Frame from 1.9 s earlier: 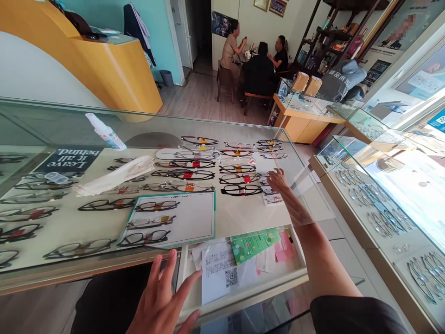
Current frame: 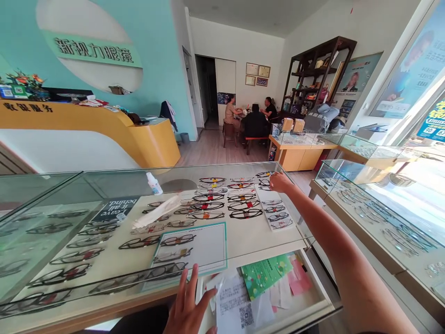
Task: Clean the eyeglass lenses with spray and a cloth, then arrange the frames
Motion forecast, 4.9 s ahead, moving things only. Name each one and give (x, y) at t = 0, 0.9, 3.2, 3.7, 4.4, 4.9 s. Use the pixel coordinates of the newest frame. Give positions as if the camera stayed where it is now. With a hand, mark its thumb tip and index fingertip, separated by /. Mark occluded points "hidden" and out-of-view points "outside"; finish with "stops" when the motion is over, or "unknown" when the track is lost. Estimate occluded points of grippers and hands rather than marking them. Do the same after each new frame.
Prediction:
two thin dark-frame eyeglasses held together: (266, 184) (250, 269) (267, 194) stops
left hand: (205, 317)/(215, 292) (200, 305)/(196, 272) unknown
right hand: (266, 187)/(266, 181) (257, 272)/(259, 274) (261, 201)/(261, 199) (237, 305)/(237, 311) (269, 181)/(267, 177) (264, 182)/(264, 176)

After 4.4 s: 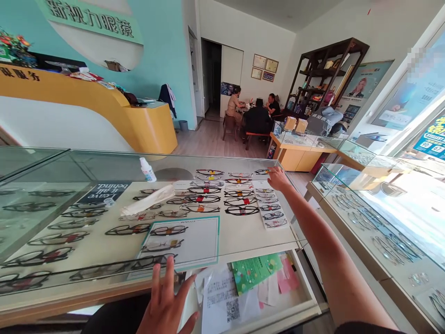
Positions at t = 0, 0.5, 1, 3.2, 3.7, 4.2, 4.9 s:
dark eyeglasses with small yellow tag: (263, 172) (263, 172) (263, 182) (260, 187) (265, 188) stops
right hand: (268, 179)/(266, 175) (262, 179)/(263, 174) (271, 191)/(264, 189) (262, 188)/(260, 190) (219, 234)/(217, 226) (232, 302)/(234, 302) (246, 206)/(246, 207)

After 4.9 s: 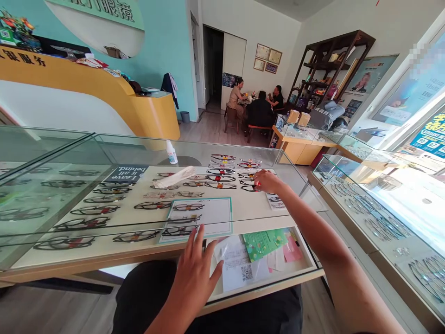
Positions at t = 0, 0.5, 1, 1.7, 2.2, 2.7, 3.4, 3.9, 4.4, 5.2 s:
two black eyeglasses with red tags held together: (251, 185) (249, 198) (252, 234) (248, 211) hidden hidden (251, 213) stops
thin black eyeglasses with orange tag: (248, 175) (248, 175) (248, 175) (248, 175) (248, 175) (248, 175) (248, 175) (248, 175) (248, 195) (247, 237)
left hand: (216, 257)/(217, 243) (212, 255)/(209, 236) (214, 252)/(209, 236) (213, 254)/(209, 238) (214, 255)/(211, 237) (214, 253)/(210, 239) (214, 255)/(210, 239) stops
right hand: (256, 186)/(256, 187) (256, 201)/(256, 204) (258, 234)/(259, 235) (251, 218)/(251, 214) unknown

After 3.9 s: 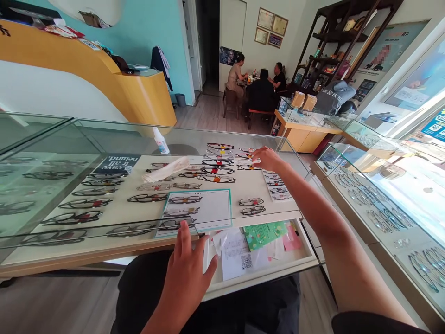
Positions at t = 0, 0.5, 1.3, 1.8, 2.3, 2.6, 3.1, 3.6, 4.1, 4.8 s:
thin black eyeglasses with orange tag: (248, 167) (248, 190) (247, 233) (247, 193) stops
dark and clear-pink eyeglasses held together: (246, 153) (246, 153) (246, 153) (246, 153) (246, 153) (246, 153) (246, 153) (246, 153) (246, 154) (247, 172)

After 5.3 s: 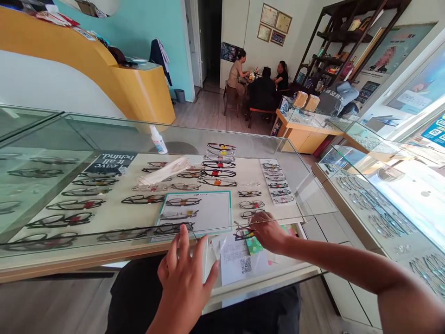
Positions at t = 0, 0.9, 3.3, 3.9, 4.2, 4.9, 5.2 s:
dark and clear-pink eyeglasses held together: (245, 232) (246, 176) stops
orange-tagged and red-tagged eyeglasses held together: (217, 178) (217, 178) (217, 178) (215, 176) (214, 177) (231, 260) (228, 250)
right hand: (256, 233)/(250, 233) (249, 178)/(245, 174) (227, 265)/(237, 260) (217, 178)/(220, 174) (221, 177)/(221, 177) (249, 249)/(249, 261) (237, 246)/(241, 248)

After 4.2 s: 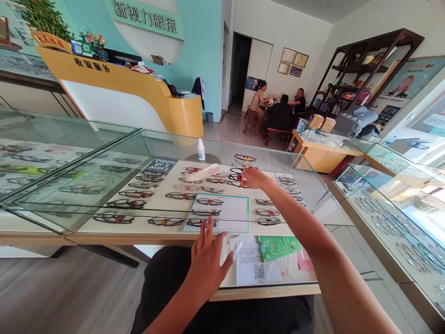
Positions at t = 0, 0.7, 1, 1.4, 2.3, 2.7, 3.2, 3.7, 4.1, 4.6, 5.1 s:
orange-tagged and red-tagged eyeglasses held together: (238, 180) (253, 242) (246, 245) (234, 219) stops
black eyeglasses with red tag: (237, 170) (237, 170) (237, 170) (237, 170) (237, 170) (237, 170) (237, 170) (237, 170) (239, 171) (253, 255) (238, 211)
left hand: (227, 248)/(227, 236) (225, 248)/(220, 231) (226, 247)/(219, 228) (224, 247)/(218, 228) (225, 247)/(219, 228) (226, 247)/(219, 228) (225, 247)/(219, 228) (229, 248)/(224, 231) (226, 247)/(223, 233) stops
right hand: (243, 181)/(243, 182) (267, 241)/(266, 251) (253, 245)/(257, 249) (238, 223)/(235, 222) (235, 223)/(235, 225) (232, 221)/(234, 215) (231, 222)/(233, 215) (245, 237)/(254, 246) (243, 177)/(242, 176) (264, 276)/(259, 270) (240, 228)/(241, 214)

